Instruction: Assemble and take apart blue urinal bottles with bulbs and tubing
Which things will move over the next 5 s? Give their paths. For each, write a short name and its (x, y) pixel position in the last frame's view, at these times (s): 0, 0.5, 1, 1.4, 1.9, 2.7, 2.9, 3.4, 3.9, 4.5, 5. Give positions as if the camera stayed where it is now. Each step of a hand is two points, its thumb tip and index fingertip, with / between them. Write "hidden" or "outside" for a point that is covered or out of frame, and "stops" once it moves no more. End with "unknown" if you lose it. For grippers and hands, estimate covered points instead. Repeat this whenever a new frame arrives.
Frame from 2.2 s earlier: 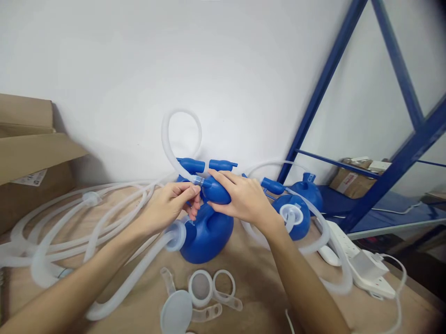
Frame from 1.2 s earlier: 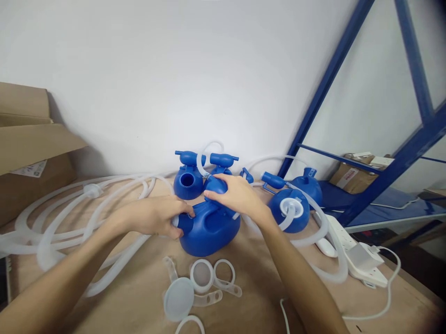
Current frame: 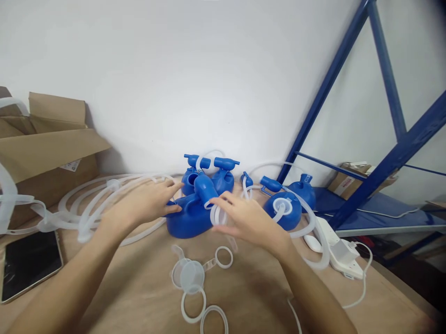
translucent cap with strap: (218, 215) (224, 195) (222, 215) (208, 239) (222, 193) (221, 190) (220, 188) hidden hidden (224, 186) (222, 183)
small white ring: (217, 216) (224, 196) (219, 213) (216, 225) (212, 239) stops
translucent corrugated tube: (111, 206) (116, 216) (117, 216) (117, 216) (116, 211) (117, 210) (116, 211) (118, 211) (120, 208) (117, 212) (119, 208)
left hand: (180, 206)/(185, 187) (199, 194)/(214, 179) (205, 197)/(212, 176) (206, 196)/(212, 176) (211, 200)/(211, 180) (214, 200)/(211, 179) (216, 198)/(211, 179) (210, 191)/(210, 178) (215, 195)/(208, 181) stops
right hand: (211, 226)/(208, 203) (221, 209)/(229, 198) (224, 230)/(220, 214) (210, 251)/(200, 240) (232, 199)/(216, 198) (230, 176)/(209, 176) (226, 174)/(209, 174) (198, 188)/(204, 169) (210, 170)/(211, 168) (210, 230)/(217, 224) (220, 206)/(224, 212)

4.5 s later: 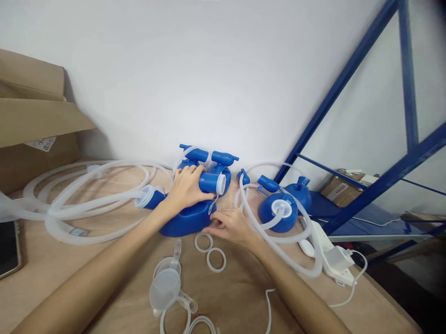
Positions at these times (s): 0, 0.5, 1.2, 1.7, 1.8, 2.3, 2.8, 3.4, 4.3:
translucent cap with strap: (222, 184) (220, 180) (220, 181) (220, 180) (220, 180) (220, 178) (219, 174) (218, 172) (215, 168)
left hand: (211, 192)/(206, 173) (211, 191)/(205, 173) (212, 191)/(205, 172) (214, 191)/(206, 173) (214, 191)/(206, 173) (217, 190)/(206, 173) (217, 186)/(204, 171) (218, 185)/(204, 170) (217, 180)/(205, 169)
right hand: (202, 231)/(210, 224) (215, 205)/(218, 212) (214, 216)/(211, 204) (222, 199)/(215, 199) (221, 198)/(219, 199) (221, 196)/(215, 199) (217, 195)/(212, 195) (219, 196)/(216, 196) (220, 194)/(217, 185)

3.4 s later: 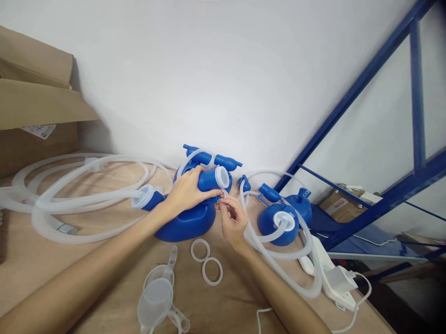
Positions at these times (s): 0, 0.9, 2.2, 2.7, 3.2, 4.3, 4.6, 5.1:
right hand: (222, 203)/(218, 202) (223, 201)/(221, 191) (222, 196)/(226, 195) (224, 197)/(223, 198) (221, 196)/(222, 199) (219, 193)/(222, 190) stops

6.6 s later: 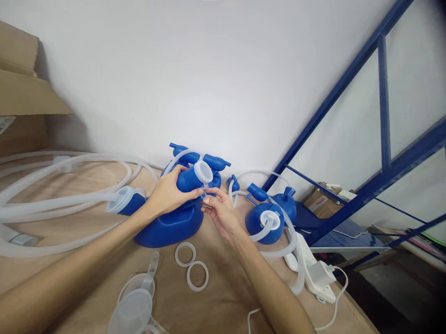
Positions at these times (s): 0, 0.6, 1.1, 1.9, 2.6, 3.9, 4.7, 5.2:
blue urinal bottle with bulb: (170, 225) (171, 226) (171, 226) (172, 227) (173, 225) (166, 221) (171, 221) (177, 211)
translucent cap with strap: (203, 172) (203, 172) (202, 173) (204, 179) (211, 177) (187, 201) (191, 207) (204, 205)
translucent corrugated tube: (54, 203) (57, 203) (55, 202) (57, 203) (54, 204) (65, 188) (71, 163) (72, 158)
left hand: (203, 189)/(191, 173) (203, 189)/(190, 172) (201, 189)/(189, 174) (197, 193)/(191, 174) (207, 191)/(197, 170) (172, 186)/(194, 184) (153, 205)/(163, 182) (160, 191)/(161, 174)
right hand: (201, 198)/(204, 191) (200, 199)/(205, 193) (198, 203)/(205, 199) (197, 208)/(202, 201) (204, 205)/(209, 192) (175, 241)/(189, 191) (178, 246)/(189, 196) unknown

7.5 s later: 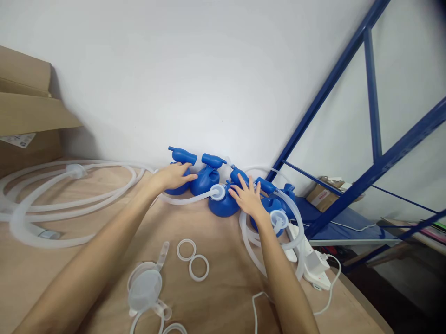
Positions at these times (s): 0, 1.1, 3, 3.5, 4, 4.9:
blue urinal bottle with bulb: (226, 200) (230, 191) stops
blue urinal bottle with bulb: hidden (180, 257) (207, 227) (207, 226) (206, 229) (204, 230)
small white ring: (186, 249) hidden (178, 210) (177, 196) (177, 201) hidden
right hand: (229, 191)/(230, 187) (230, 241)/(238, 161) (216, 224)/(213, 188) (219, 226)/(209, 196) (215, 228)/(206, 199) (208, 230)/(201, 209)

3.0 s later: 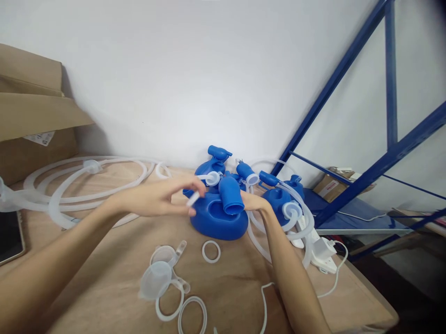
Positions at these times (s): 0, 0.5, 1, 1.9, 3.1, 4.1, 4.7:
blue urinal bottle with bulb: (219, 214) (218, 214) (217, 217) (215, 221) (215, 221) (224, 226) (219, 224)
small white ring: (193, 199) (189, 187) (188, 192) hidden (180, 195) stops
large white ring: (169, 301) (169, 301) (169, 301) hidden hidden (223, 217) (213, 206)
left hand: (198, 210)/(202, 200) (197, 195)/(197, 180) (193, 196)/(198, 189) (180, 232)/(196, 219) (172, 292)/(191, 286) (217, 227)/(229, 226) (213, 215)/(218, 208)
right hand: (226, 212)/(221, 179) (229, 214)/(218, 187) (226, 216)/(215, 190) (218, 218)/(211, 200) (219, 213)/(215, 198) (227, 225)/(217, 174) (212, 213)/(218, 177)

